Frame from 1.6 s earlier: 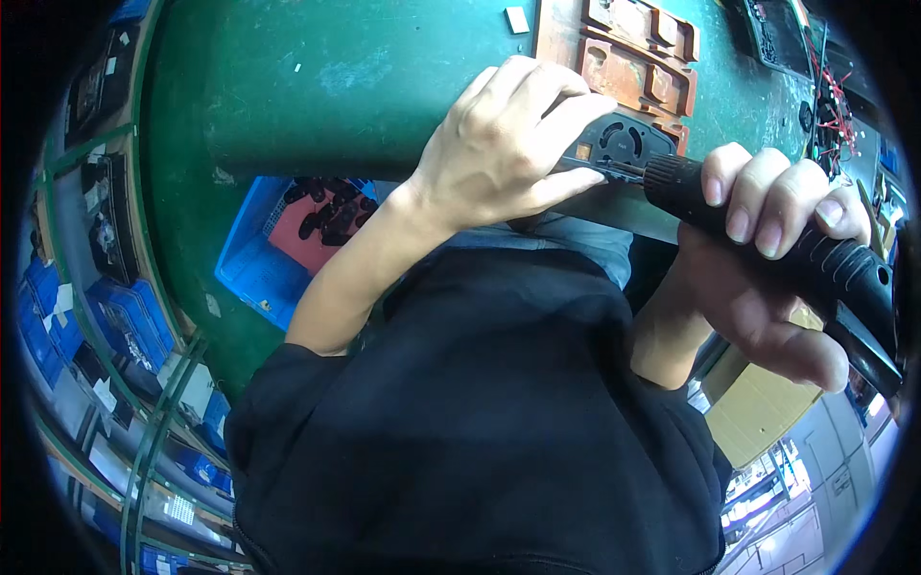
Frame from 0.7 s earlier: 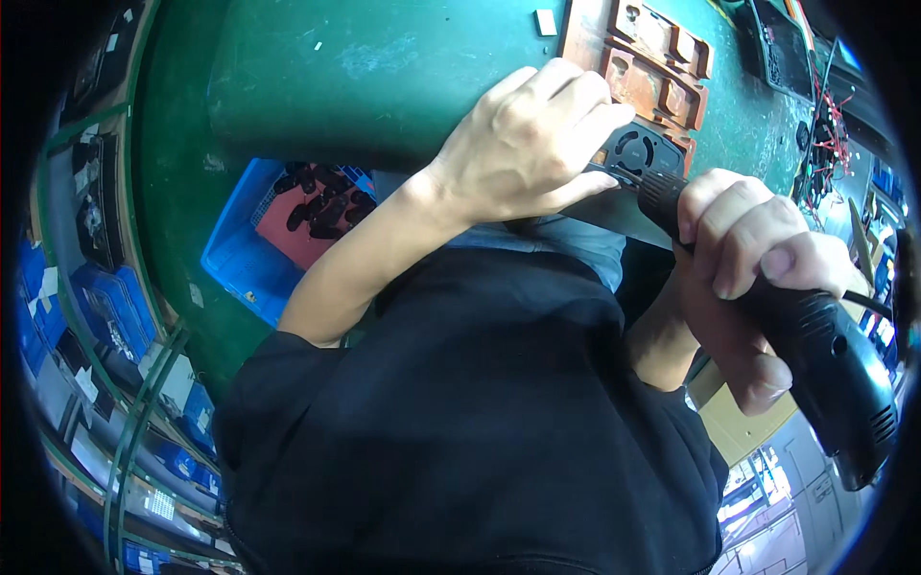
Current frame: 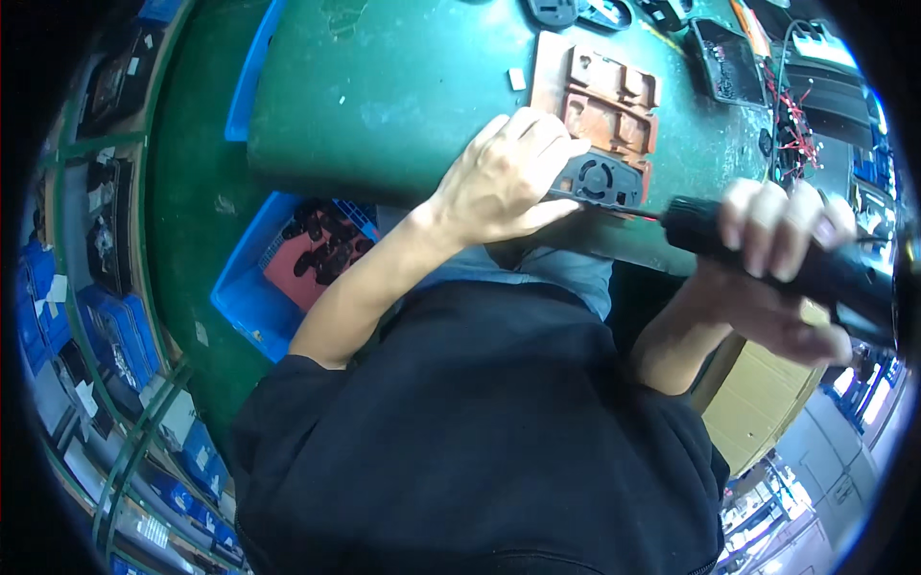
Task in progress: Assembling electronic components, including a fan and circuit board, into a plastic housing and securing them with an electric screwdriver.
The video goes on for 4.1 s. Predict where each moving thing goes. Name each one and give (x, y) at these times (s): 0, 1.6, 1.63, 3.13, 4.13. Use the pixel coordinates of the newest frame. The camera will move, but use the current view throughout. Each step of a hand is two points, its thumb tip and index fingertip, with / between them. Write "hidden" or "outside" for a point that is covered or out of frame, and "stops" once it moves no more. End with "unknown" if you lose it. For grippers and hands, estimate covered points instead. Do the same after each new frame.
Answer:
black electric screwdriver: (799, 262) (818, 306) (816, 300) (773, 311) (772, 314)
left hand: (572, 205)/(593, 146) (661, 145)/(656, 129) (633, 166)/(629, 153) (602, 268)/(607, 263) (593, 251)/(601, 253)
right hand: (823, 399)/(831, 239) (813, 349)/(792, 258) (813, 347)/(791, 255) (809, 424)/(828, 297) (793, 454)/(826, 319)

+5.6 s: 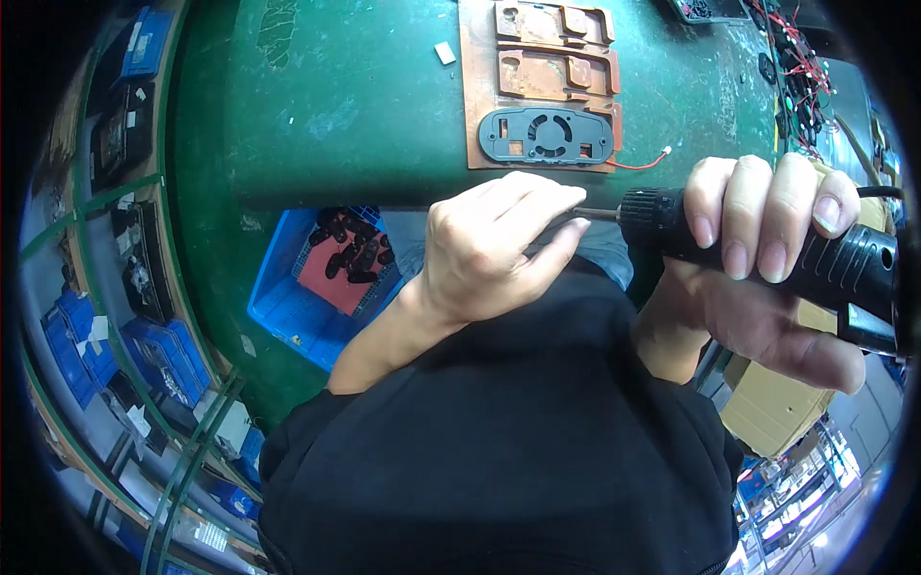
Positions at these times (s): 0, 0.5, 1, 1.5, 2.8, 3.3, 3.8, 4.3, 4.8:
black electric screwdriver: (777, 247) (725, 97) (654, 38) (609, 33) (600, 46) (701, 58) (880, 187) (631, 106) (780, 238)
black oval housing with wired fan: (547, 137) (547, 137) (547, 137) (547, 137) (547, 137) (547, 137) (551, 180) (404, 240) (361, 249)
left hand: (570, 217)/(576, 191) (565, 164)/(547, 107) (575, 173)/(555, 113) (578, 172)/(557, 111) (575, 175)/(556, 113) (565, 161)/(548, 107) (551, 181)/(552, 163) (390, 202)/(425, 211) (345, 249)/(348, 244)
right hand: (815, 437)/(839, 228) (842, 307)/(793, 102) (828, 280)/(764, 79) (817, 296)/(753, 76) (698, 190)/(648, 59) (638, 121)/(633, 26) (870, 280)/(807, 116) (625, 195)/(621, 103) (749, 191)/(728, 130)

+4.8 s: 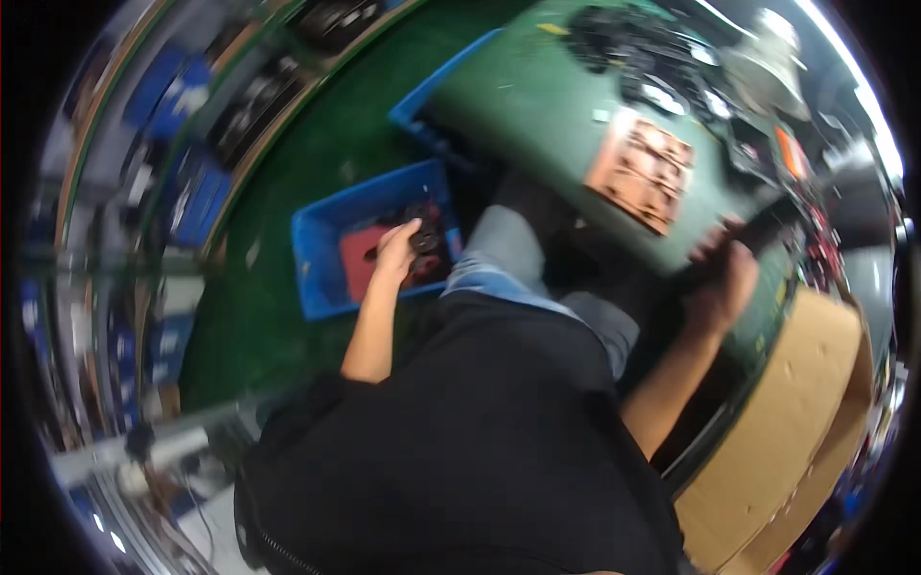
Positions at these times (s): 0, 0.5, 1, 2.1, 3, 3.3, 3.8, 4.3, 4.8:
black electric screwdriver: (741, 244) (704, 204) (687, 155) (708, 108) stops
black oval housing with wired fan: (423, 234) (375, 267) hidden hidden hidden hidden hidden hidden hidden
small black fan with green label and red wire: hidden hidden hidden hidden (595, 223) (618, 192) (614, 201) (617, 196) (611, 191)
left hand: (414, 223)/(417, 224) (362, 263)/(364, 268) (668, 207)/(675, 176) (675, 152)/(670, 118) (599, 219)/(606, 213) (623, 196)/(623, 190) (613, 218)/(622, 196) (602, 216)/(614, 201) (589, 207)/(596, 198)
right hand: (727, 243)/(721, 216) (698, 240)/(694, 218) (647, 215)/(679, 179) (778, 208)/(797, 207) (590, 256)/(619, 234) (637, 234)/(643, 227) (647, 244)/(650, 243) (647, 246)/(653, 243) (603, 217)/(622, 195)

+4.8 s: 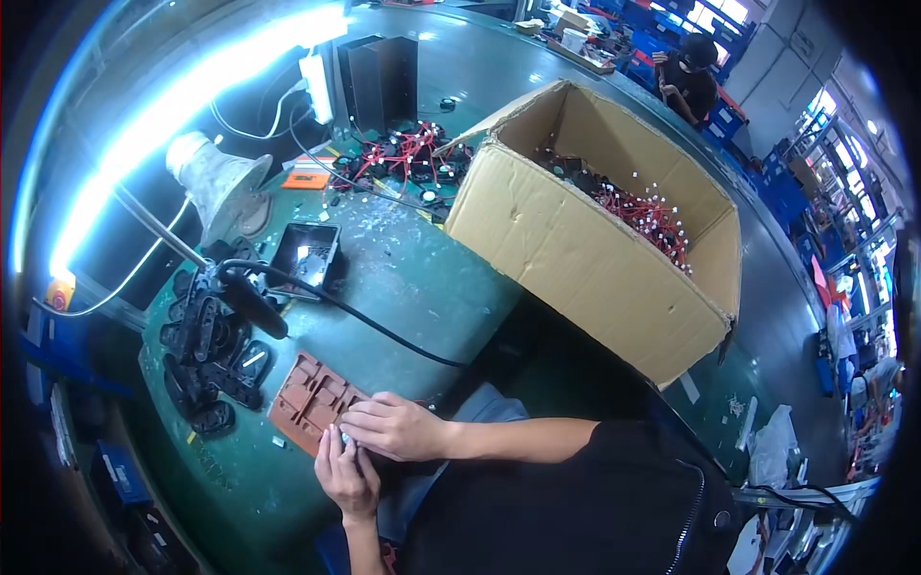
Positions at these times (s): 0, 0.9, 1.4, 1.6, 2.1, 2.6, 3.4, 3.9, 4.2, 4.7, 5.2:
black oval plastic housing: (235, 385) (229, 384) (226, 383) (222, 414) (351, 447) (351, 438) stops
left hand: (361, 448)/(352, 442) (377, 459)/(356, 442) (256, 379)/(236, 404) (249, 416)/(231, 429) (367, 477)/(330, 449) (365, 454)/(330, 440) (376, 449)/(325, 431) (374, 442)/(335, 431) (369, 443)/(325, 433) (351, 459)/(353, 436) (325, 492)/(327, 483)
right hand: (371, 447)/(350, 427) (399, 459)/(367, 432) (405, 431)/(385, 411) (420, 427)/(406, 415) (393, 439)/(346, 415) (391, 421)/(359, 408) (375, 226)/(370, 214) (312, 259)/(305, 253) (312, 252)/(313, 243) (362, 446)/(348, 440) (235, 320)/(244, 275)

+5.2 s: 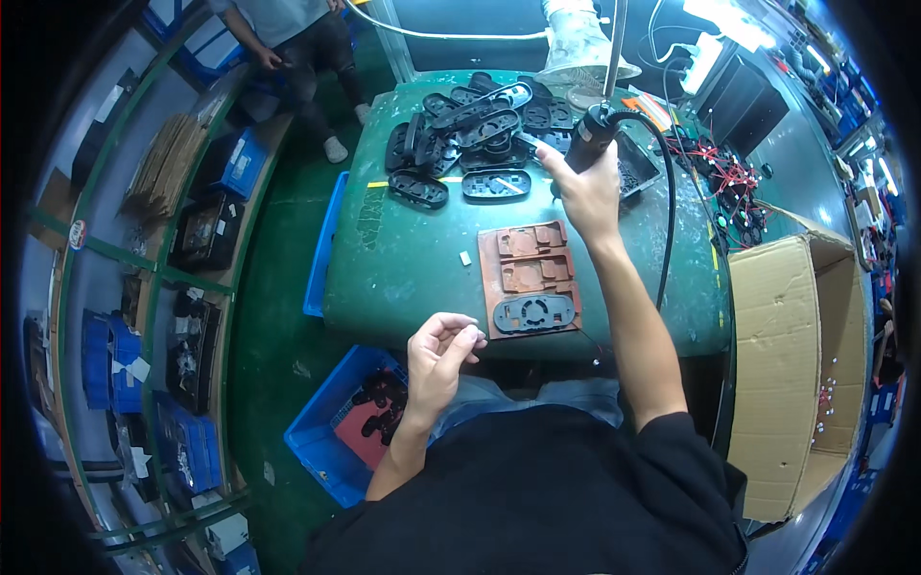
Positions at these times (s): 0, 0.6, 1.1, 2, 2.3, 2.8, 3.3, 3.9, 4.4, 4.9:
black electric screwdriver: (589, 144) (691, 246) (678, 301) (671, 313) (656, 330) (631, 300) (601, 288) (577, 307) (577, 312) (640, 272)
left hand: (473, 327)/(479, 322) (519, 345)/(525, 337) (538, 356)/(548, 350) (537, 362)/(545, 352) (538, 366)/(546, 354) (529, 335)/(520, 290) (530, 335)/(523, 296) (535, 335)/(528, 294) stops
right hand: (556, 145)/(587, 127) (742, 218)/(704, 187) (764, 304)/(703, 229) (746, 346)/(694, 255) (725, 370)/(685, 279) (666, 343)/(634, 257) (626, 323)/(594, 250) (574, 343)/(559, 276) (556, 351)/(553, 293) (689, 286)/(643, 214)

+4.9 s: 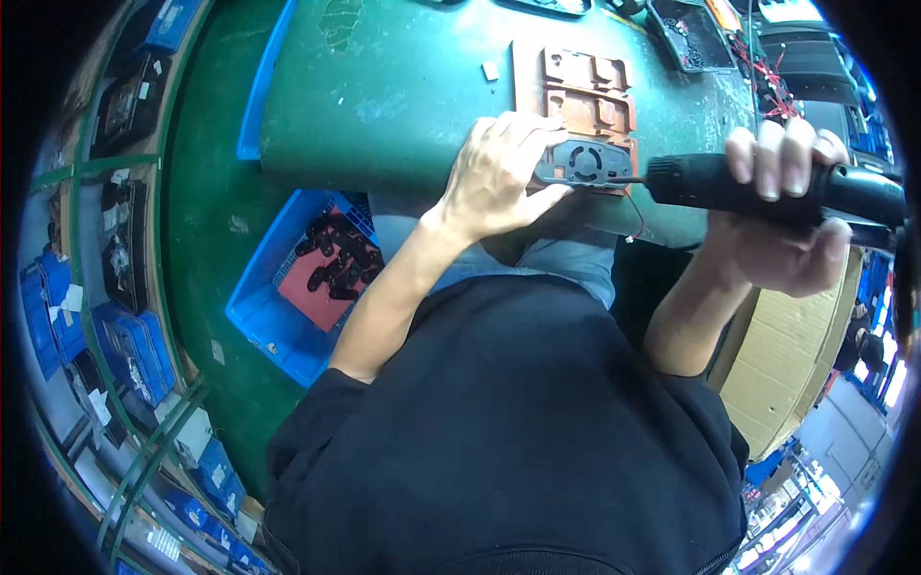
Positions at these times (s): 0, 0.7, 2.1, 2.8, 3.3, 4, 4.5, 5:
black electric screwdriver: (777, 187) (791, 237) (759, 212) (762, 217) (765, 218) (779, 208) (806, 219) (806, 249)
left hand: (562, 188)/(568, 136) (653, 47)/(653, 39) (627, 21)/(629, 18) (657, 33)/(640, 24) (623, 82)/(624, 87) (551, 201)/(555, 211) (577, 214)/(578, 212) (595, 224)/(602, 213)
right hand: (837, 246)/(829, 144) (772, 257)/(770, 192) (742, 215)/(753, 182) (746, 218)/(755, 179) (737, 225)/(758, 182) (753, 213)/(764, 161) (808, 236)/(803, 175) (862, 339)/(860, 219)

